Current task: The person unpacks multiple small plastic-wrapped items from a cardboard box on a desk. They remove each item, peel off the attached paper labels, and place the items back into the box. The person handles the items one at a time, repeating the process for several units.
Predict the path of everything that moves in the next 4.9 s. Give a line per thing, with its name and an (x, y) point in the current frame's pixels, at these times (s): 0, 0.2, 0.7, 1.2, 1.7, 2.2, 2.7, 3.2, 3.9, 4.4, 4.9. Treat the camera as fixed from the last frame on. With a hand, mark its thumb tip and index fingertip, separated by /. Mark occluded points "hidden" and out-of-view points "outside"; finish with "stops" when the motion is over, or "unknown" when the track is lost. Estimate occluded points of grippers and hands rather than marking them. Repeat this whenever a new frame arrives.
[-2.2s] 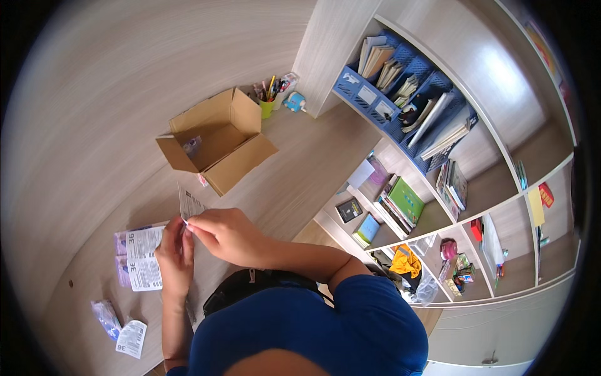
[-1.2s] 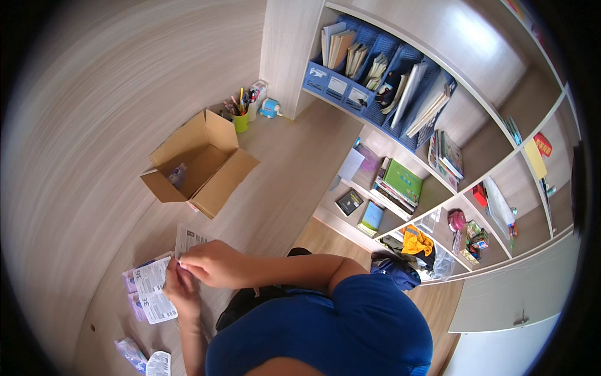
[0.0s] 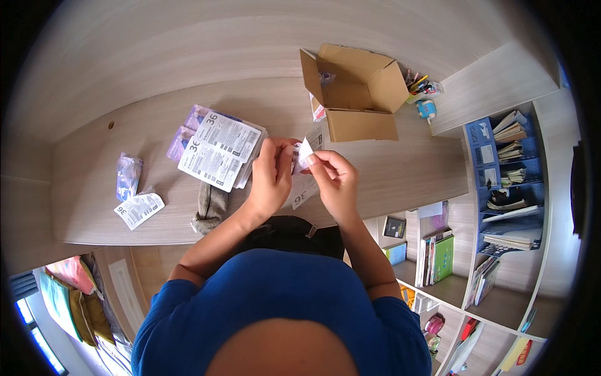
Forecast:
purple correction tape blister pack: (303, 171) (303, 164) (268, 196) (249, 224) (257, 224) (270, 219) (295, 226) (278, 258) (234, 228) (242, 195) (293, 209)
round blue stool: hidden hidden (326, 244) (308, 250) (307, 254) (296, 249) (306, 249) hidden hidden hidden hidden
stack of correction tape packs: (218, 149) (218, 149) (218, 149) (218, 149) (218, 149) (218, 149) (218, 149) (218, 149) (221, 130) (253, 120) (251, 133)
left hand: (289, 148)/(290, 145) (293, 153)/(297, 148) (247, 162)/(261, 162) (230, 207)/(244, 203) (239, 207)/(257, 196) (256, 201)/(267, 198) (278, 208)/(287, 205) (258, 244)/(267, 238) (209, 217)/(215, 210) (220, 178)/(232, 172) (296, 217)/(298, 212)
right hand: (310, 158)/(308, 157) (313, 162)/(309, 160) (348, 251)/(348, 248) (321, 240)/(325, 220) (320, 245)/(320, 230) (308, 255)/(307, 245) (321, 248)/(319, 246) (285, 179)/(266, 171) (249, 132)/(246, 110) (282, 111)/(273, 111) (317, 203)/(296, 205)

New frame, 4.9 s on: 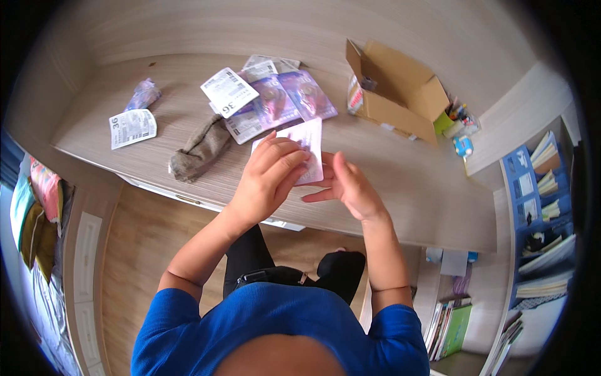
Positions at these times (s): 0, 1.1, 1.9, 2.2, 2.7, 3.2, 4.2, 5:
purple correction tape blister pack: (300, 150) (337, 176) (355, 161) (346, 176) (340, 175) (341, 172) (339, 171) (336, 164)
left hand: (301, 170)/(306, 154) (318, 150)/(325, 147) (322, 180)/(322, 171) (313, 174)/(316, 173) (318, 181)/(323, 181) (327, 186)/(328, 181) (327, 183)/(330, 170) (327, 168)/(330, 168)
right hand: (335, 150)/(305, 158) (351, 176)/(346, 188) (339, 190)/(338, 181) (326, 182)/(333, 168) (329, 185)/(328, 175) (337, 185)/(339, 179) (347, 175)/(346, 174) (348, 171)/(344, 165)

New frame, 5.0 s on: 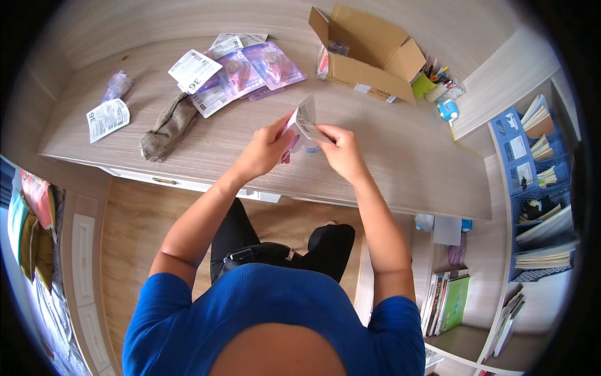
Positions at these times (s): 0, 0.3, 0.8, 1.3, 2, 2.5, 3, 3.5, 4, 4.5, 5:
purple correction tape blister pack: (302, 127) (303, 115) (306, 119) (316, 122) (307, 150) (298, 143) (302, 145) stops
pink correction tape dispenser: hidden hidden (303, 137) (297, 123) (280, 121) (302, 122) (307, 129) (309, 130) stops
left hand: (292, 132)/(297, 133) (289, 123)/(293, 116) (296, 137)/(291, 112) (301, 133)/(289, 93) (277, 98)/(285, 92) (294, 126)/(291, 116) (289, 129)/(289, 129) (286, 143)/(289, 135) (288, 144)/(291, 133) (290, 147)/(293, 132) (290, 142)/(291, 137)
right hand: (316, 134)/(312, 128) (314, 129)/(320, 113) (304, 138)/(312, 124) (315, 132)/(318, 125) (323, 140)/(315, 130) (308, 124)/(315, 113) (293, 135)/(311, 125) (294, 136)/(313, 128) (294, 138)/(314, 132) stops

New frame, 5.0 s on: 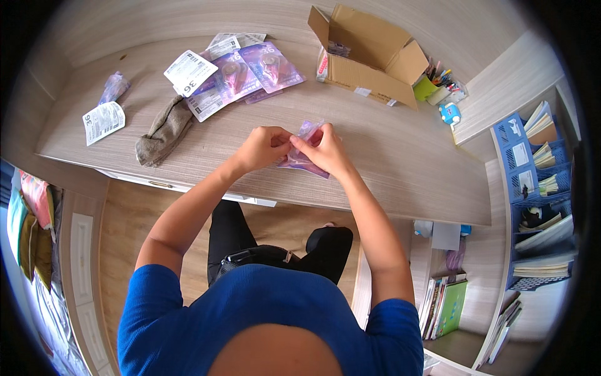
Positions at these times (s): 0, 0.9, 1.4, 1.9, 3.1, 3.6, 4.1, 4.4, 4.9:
purple correction tape blister pack: (304, 153) (314, 127) (312, 126) (312, 127) (312, 127) (311, 129) (298, 136) (225, 84) (119, 95)
pink correction tape dispenser: (312, 137) (366, 44) (354, 49) (353, 51) (345, 50) hidden hidden hidden hidden
torn empty blister packaging: (106, 112) (106, 112) (106, 112) (106, 112) (106, 112) (106, 112) (106, 112) (106, 112) (83, 123)
left hand: (289, 147)/(289, 141) (297, 135)/(294, 124) (290, 130)/(286, 129) (288, 127)/(284, 130) (290, 129)/(286, 129) (305, 159)/(309, 127) (291, 163)/(302, 133) (214, 121)/(221, 89) (127, 113)/(119, 101)
right hand: (296, 144)/(316, 136) (377, 37)/(377, 39) (356, 43)/(355, 42) (355, 42)/(354, 44) (353, 43)/(352, 42) (356, 148)/(352, 145) (352, 172)/(347, 174) (357, 182)/(352, 182) (361, 202)/(357, 204)

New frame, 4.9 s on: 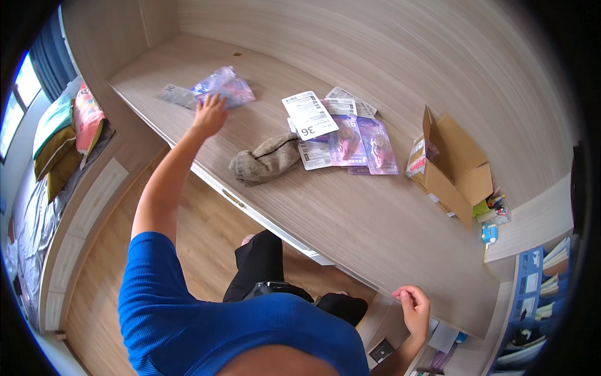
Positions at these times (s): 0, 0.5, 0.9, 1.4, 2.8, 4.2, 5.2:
purple correction tape blister pack: (310, 115) (309, 108) (386, 177) (408, 231) (411, 246) (401, 273) (391, 268)
left hand: (226, 112)/(223, 96) (307, 126)/(316, 113) (351, 125)/(360, 126) (369, 194)/(376, 195) (402, 260)/(413, 248) (397, 267)/(402, 259) (393, 244)/(396, 236)
right hand: (403, 291)/(399, 291) (385, 297)/(381, 295) (424, 272)/(423, 261) (416, 282)/(414, 254) (407, 268)/(405, 265) (402, 274)/(404, 266) (409, 249)/(401, 249)

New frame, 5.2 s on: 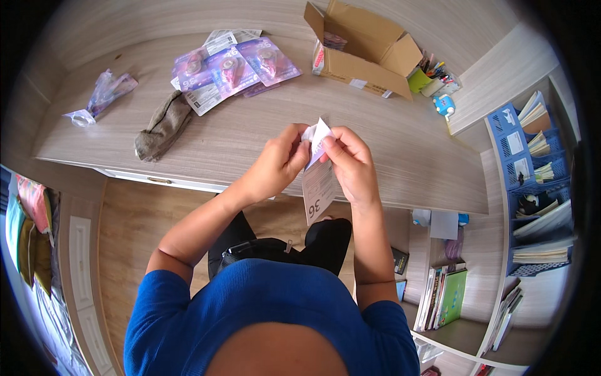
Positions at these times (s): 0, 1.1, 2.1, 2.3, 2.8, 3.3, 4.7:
purple correction tape blister pack: (318, 169) (320, 130) (320, 116) (322, 118) (321, 122) (307, 125) (307, 155)
left hand: (309, 143)/(312, 133) (308, 125)/(306, 121) (312, 109)/(311, 101) (309, 105)/(311, 102) (313, 105)/(314, 101) (296, 96)/(298, 100) (282, 94)/(286, 94)
right hand: (328, 139)/(320, 143) (334, 116)/(342, 100) (331, 101)/(329, 92) (335, 95)/(329, 90) (327, 91)/(323, 94) (322, 88)/(338, 71) (290, 121)/(299, 106)

